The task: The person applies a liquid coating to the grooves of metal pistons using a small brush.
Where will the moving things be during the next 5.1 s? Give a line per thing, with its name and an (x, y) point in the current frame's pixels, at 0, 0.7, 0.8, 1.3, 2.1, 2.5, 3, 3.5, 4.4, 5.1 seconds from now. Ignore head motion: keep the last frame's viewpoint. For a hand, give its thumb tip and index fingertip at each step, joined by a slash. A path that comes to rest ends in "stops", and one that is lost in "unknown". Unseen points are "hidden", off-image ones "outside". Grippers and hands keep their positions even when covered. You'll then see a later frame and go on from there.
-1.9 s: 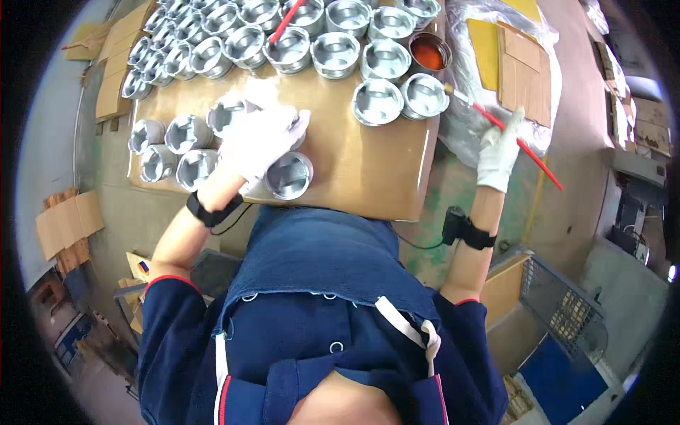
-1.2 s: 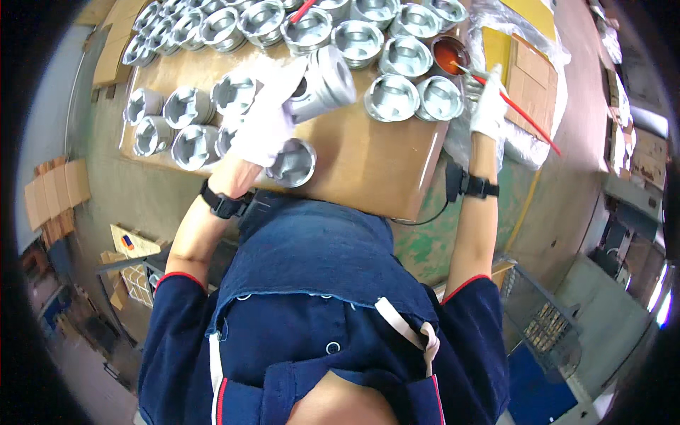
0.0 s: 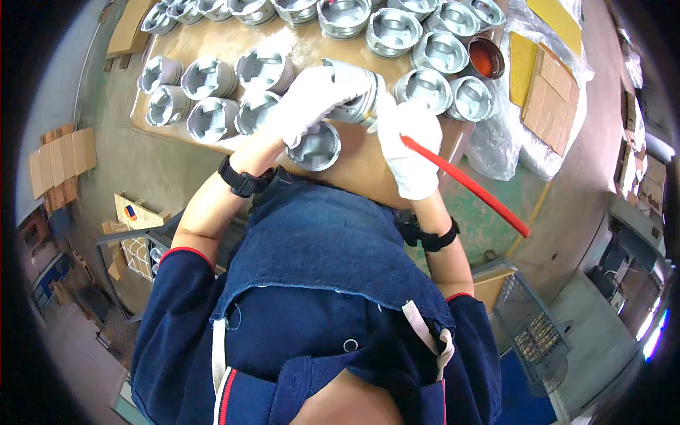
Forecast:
red-handled brush: (448, 169) (532, 121) (535, 116) (522, 134) (483, 116) (474, 208) (540, 227) (531, 111) (440, 182) (453, 172)
silver metal piston: (353, 93) (377, 71) stops
silver metal piston: (314, 147) (316, 141) (316, 140) (337, 101) (351, 130) (368, 135) (451, 141) stops
silver metal piston: (257, 113) (257, 113) (257, 113) (257, 113) (257, 113) (257, 113) (257, 113) (268, 114) (333, 107) (338, 137)
left hand: (360, 90)/(357, 91) (337, 146)/(352, 128) (326, 167)/(320, 149) (315, 89)/(334, 85) (335, 131)/(337, 114) (372, 134)/(368, 132) (457, 160)/(458, 152) (282, 141)/(266, 134) (303, 99)/(316, 89) (340, 139)/(334, 136)
right hand: (383, 104)/(382, 120) (519, 84)/(501, 82) (519, 79)/(504, 78) (513, 90)/(484, 81) (428, 90)/(410, 114) (431, 160)/(417, 176) (539, 184)/(518, 171) (516, 77)/(500, 73) (407, 138)/(393, 132) (376, 129)/(377, 144)

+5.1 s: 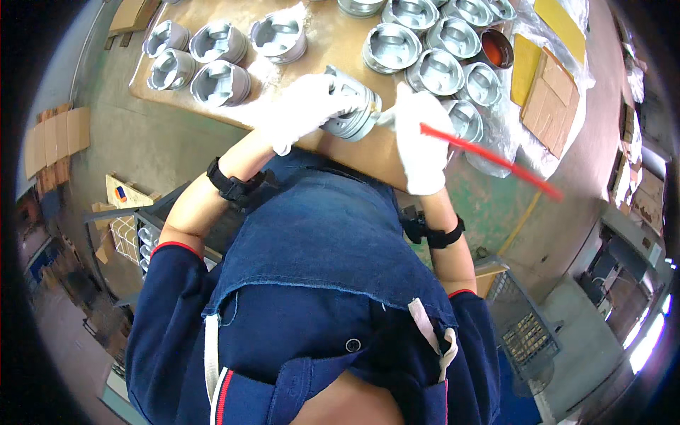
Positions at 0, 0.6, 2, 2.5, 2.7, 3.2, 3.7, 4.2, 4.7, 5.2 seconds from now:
red-handled brush: (467, 147) (550, 223) (483, 148) (475, 106) (487, 105) (527, 184) (547, 119) (544, 105) (466, 129) (465, 74)
silver metal piston: (351, 106) (430, 162) stops
silver metal piston: (278, 37) (278, 37) (359, 67) (347, 78) (358, 99) (396, 105) (410, 110) stops
silver metal piston: (220, 84) (220, 84) (220, 84) (220, 84) (220, 84) (220, 84) (220, 84) (226, 84) (331, 64) (320, 79)
left hand: (353, 107)/(346, 105) (418, 174)/(416, 173) (338, 57)/(350, 43) (327, 68)/(341, 47) (360, 104)/(349, 90) (398, 129)/(392, 122) (287, 98)/(294, 81) (230, 103)/(221, 92) (315, 70)/(319, 48) (308, 94)/(307, 57)
right hand: (393, 99)/(391, 115) (555, 185)/(540, 167) (461, 100)/(458, 87) (446, 66)/(422, 70) (429, 74)/(414, 86) (516, 138)/(486, 145) (534, 83)/(520, 79) (535, 72)/(519, 67) (440, 88)/(420, 82) (426, 38)/(408, 39)

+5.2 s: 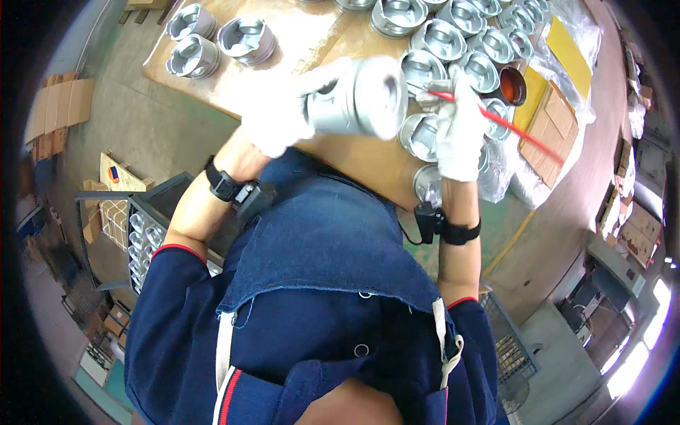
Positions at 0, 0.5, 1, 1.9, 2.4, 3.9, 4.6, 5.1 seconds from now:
red-handled brush: (487, 114) (447, 157) (533, 165) (512, 151) (472, 132) (540, 141) (489, 135) (460, 112)
silver metal piston: (356, 98) (354, 80) (375, 45) stops
silver metal piston: (246, 39) (246, 39) (246, 39) (332, 69) (343, 81) (386, 108) stops
silver metal piston: (192, 56) (192, 56) (192, 56) (192, 56) (192, 56) (198, 54) (316, 63) (327, 79)
left hand: (340, 110)/(344, 73) (361, 83)/(341, 75) (357, 64)/(367, 47) (310, 72)/(314, 51) (327, 86)/(335, 79) (209, 61)/(193, 43) (297, 74)/(296, 38) (294, 97)/(305, 75)
right hand: (458, 75)/(440, 71) (378, 117)/(375, 136) (522, 127)/(509, 120) (495, 115)/(480, 101) (438, 88)/(420, 87) (530, 110)/(520, 106) (462, 101)/(458, 88) (430, 70)/(400, 74)

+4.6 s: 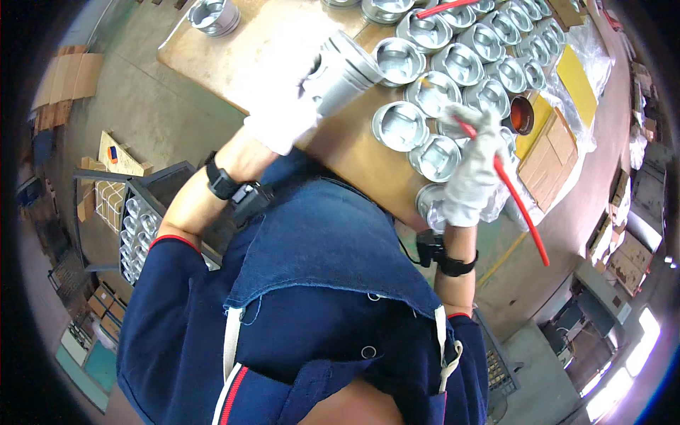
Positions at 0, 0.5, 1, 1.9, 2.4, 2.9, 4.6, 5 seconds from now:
red-handled brush: (497, 165) (474, 141) (429, 217) (533, 265) (546, 178) (544, 176) (506, 200) (466, 141)
silver metal piston: (340, 73) (349, 91) (337, 122) (404, 187) stops
silver metal piston: (214, 15) (214, 15) (214, 15) (214, 15) (219, 13) (235, 23) (356, 150) (367, 159)
left hand: (319, 81)/(323, 44) (316, 106)/(328, 84) (342, 112)/(345, 106) (398, 204)/(396, 196) (221, 26)/(213, 5) (240, 23)/(237, 19) (344, 172)/(337, 168) (360, 184)/(357, 177)
right hand: (476, 129)/(473, 116) (450, 96)/(420, 96) (363, 150)/(364, 151) (540, 230)/(533, 214) (544, 147)/(532, 140) (548, 146)/(531, 136) (505, 145)/(498, 138) (477, 127)/(483, 111)

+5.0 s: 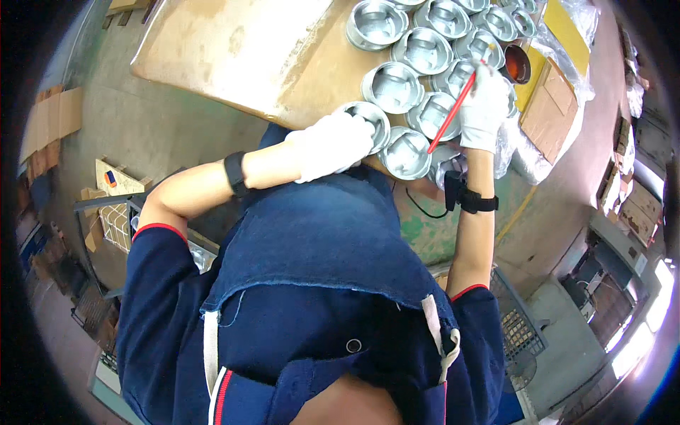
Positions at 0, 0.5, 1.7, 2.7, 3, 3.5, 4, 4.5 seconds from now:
red-handled brush: (463, 96) (464, 97) (464, 97) (464, 97) (464, 97) (464, 97) (460, 105) (546, 148)
silver metal piston: hidden hidden (192, 271) (168, 258) (164, 134) (217, 52) (203, 52) (212, 52)
silver metal piston: hidden hidden (172, 263) (141, 235) (153, 96) (224, 5) (216, 12) (216, 12)
silver metal piston: hidden hidden (223, 278) (191, 302) (141, 241) (145, 53) (165, 13) (167, 15)
silver metal piston: hidden hidden (230, 258) (213, 292) (174, 246) (157, 92) (160, 52) (158, 53)
left hand: (361, 155)/(356, 148) (293, 100)/(282, 102) (224, 263)/(225, 265) (204, 300)/(198, 295) (159, 249)/(155, 240) (147, 80)/(157, 71) (166, 35)/(172, 25) (212, 74)/(207, 65)
right hand: (473, 80)/(477, 63) (358, 142)/(352, 127) (192, 261)/(192, 261) (159, 252)/(152, 248) (155, 121)/(152, 111) (208, 32)/(201, 22) (467, 81)/(466, 70) (540, 112)/(537, 113)

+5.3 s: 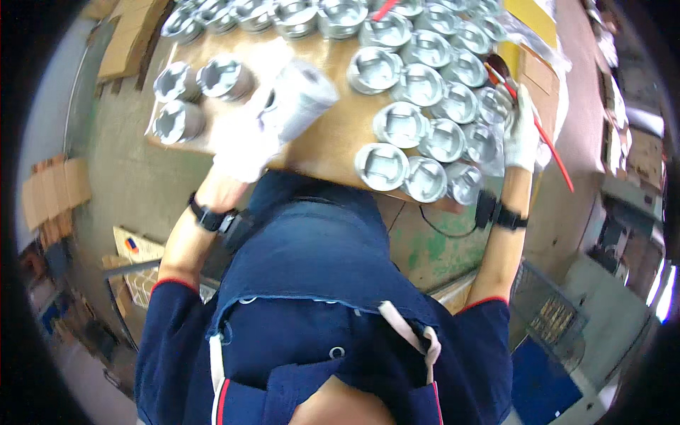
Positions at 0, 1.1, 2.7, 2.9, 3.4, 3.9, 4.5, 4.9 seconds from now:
red-handled brush: (534, 119) (428, 130) (528, 127) (433, 136) (408, 84) (389, 133) (532, 110) (537, 116)
silver metal piston: (297, 100) (301, 134) (328, 51) stops
silver metal piston: (225, 79) (225, 79) (261, 75) (289, 90) (275, 114) (270, 94) (277, 50) (277, 50)
left hand: (275, 119)/(278, 92) (293, 135)/(288, 120) (242, 75)/(254, 60) (290, 103)/(282, 61) (257, 116)/(255, 88) (272, 89)/(268, 77) (203, 56)/(198, 49) (194, 78)/(186, 81)
right hand: (522, 91)/(508, 84) (342, 112)/(342, 127) (517, 86)/(495, 76) (410, 95)/(386, 83) (368, 59)/(350, 65) (311, 121)/(315, 137) (521, 86)/(508, 87) (537, 97)/(520, 92)

